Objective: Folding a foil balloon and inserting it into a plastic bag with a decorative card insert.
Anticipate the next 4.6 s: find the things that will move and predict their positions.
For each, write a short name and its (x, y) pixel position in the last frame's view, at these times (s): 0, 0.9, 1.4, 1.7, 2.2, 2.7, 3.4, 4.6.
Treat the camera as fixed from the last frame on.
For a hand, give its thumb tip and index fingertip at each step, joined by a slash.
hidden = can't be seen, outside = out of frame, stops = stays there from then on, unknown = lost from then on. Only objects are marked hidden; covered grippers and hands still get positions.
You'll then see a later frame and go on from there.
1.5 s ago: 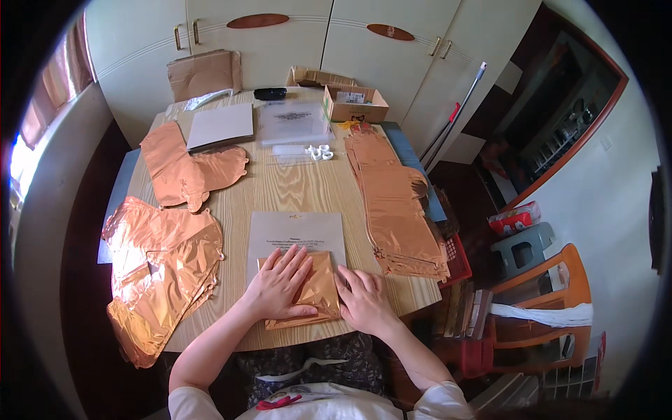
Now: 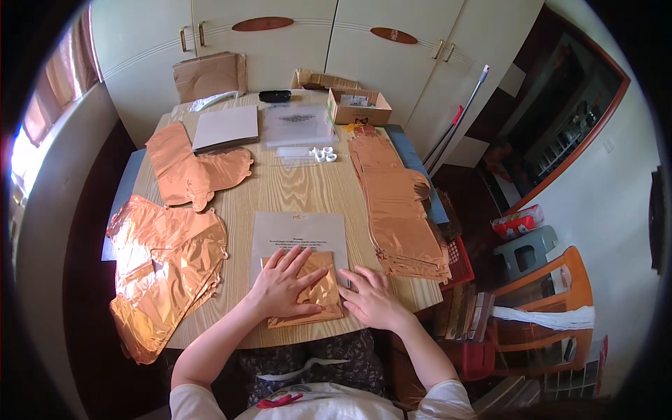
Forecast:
right hand: (345, 305)/(339, 288) (344, 297)/(337, 281) (341, 297)/(337, 284) (340, 297)/(336, 284) (338, 296)/(337, 271) (338, 295)/(334, 281) (342, 296)/(335, 282) (333, 311)/(330, 258)

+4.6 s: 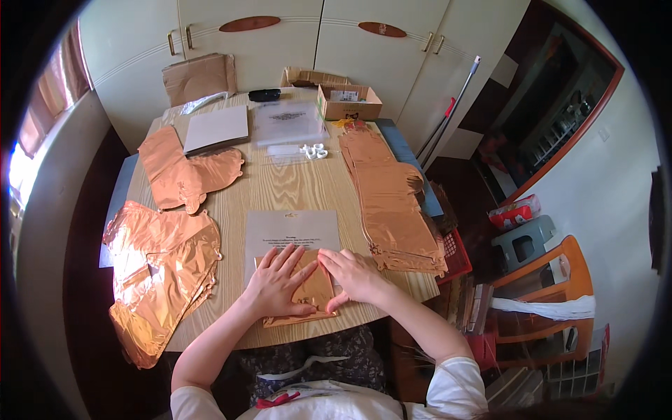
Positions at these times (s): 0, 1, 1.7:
left hand: (313, 310)/(315, 260) (285, 325)/(292, 260) (278, 342)/(267, 293)
right hand: (329, 308)/(323, 255) (333, 321)/(325, 255) (331, 321)/(324, 259)

